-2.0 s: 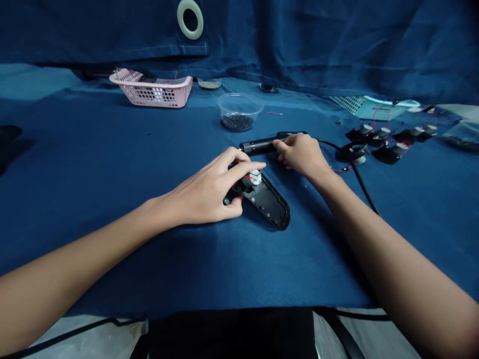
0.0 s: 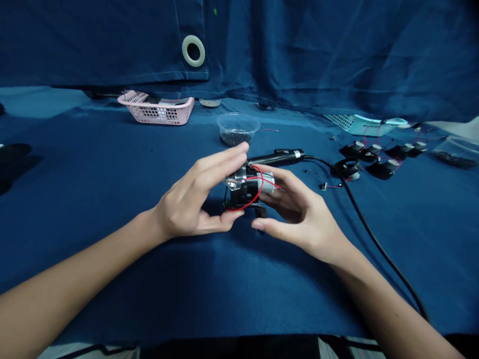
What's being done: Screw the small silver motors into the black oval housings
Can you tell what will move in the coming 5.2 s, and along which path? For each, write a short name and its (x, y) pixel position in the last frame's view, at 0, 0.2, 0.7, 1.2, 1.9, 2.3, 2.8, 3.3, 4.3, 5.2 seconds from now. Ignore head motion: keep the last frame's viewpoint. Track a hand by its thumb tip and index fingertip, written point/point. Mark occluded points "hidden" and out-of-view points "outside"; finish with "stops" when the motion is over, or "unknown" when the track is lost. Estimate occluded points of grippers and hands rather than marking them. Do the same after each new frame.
black oval housing with silver motor and wires: (249, 189) (249, 189) (250, 189) (252, 192) (251, 196) (253, 208) (264, 216) (257, 210) (255, 212) (251, 194)
left hand: (241, 216)/(256, 157) (242, 224)/(253, 158) (237, 215)/(250, 158) (240, 217)/(263, 159) (232, 208)/(238, 153) (231, 198)/(240, 153) (233, 201)/(236, 174) (232, 208)/(227, 195) (231, 206)/(225, 196) (244, 200)/(246, 164)
right hand: (252, 227)/(254, 168) (252, 226)/(252, 168) (252, 231)/(252, 169) (253, 228)/(252, 169) (255, 223)/(258, 172) (264, 202)/(261, 168) (270, 187)/(259, 173) (271, 183)/(255, 176) (269, 185)/(255, 177) (251, 195)/(249, 176)

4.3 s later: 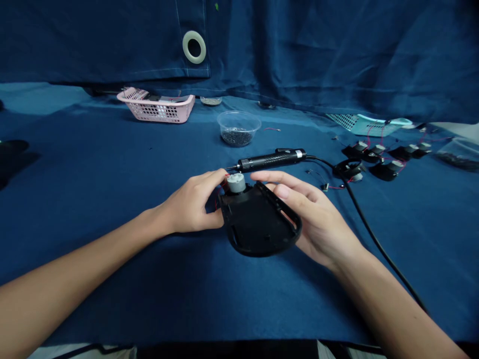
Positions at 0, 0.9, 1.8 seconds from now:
black oval housing with silver motor and wires: (255, 213) (251, 194) (234, 192)
left hand: (230, 207)/(224, 196) (243, 201)/(246, 163) (236, 221)/(242, 173)
right hand: (270, 185)/(255, 177) (251, 195)/(250, 175) (241, 198)/(247, 174)

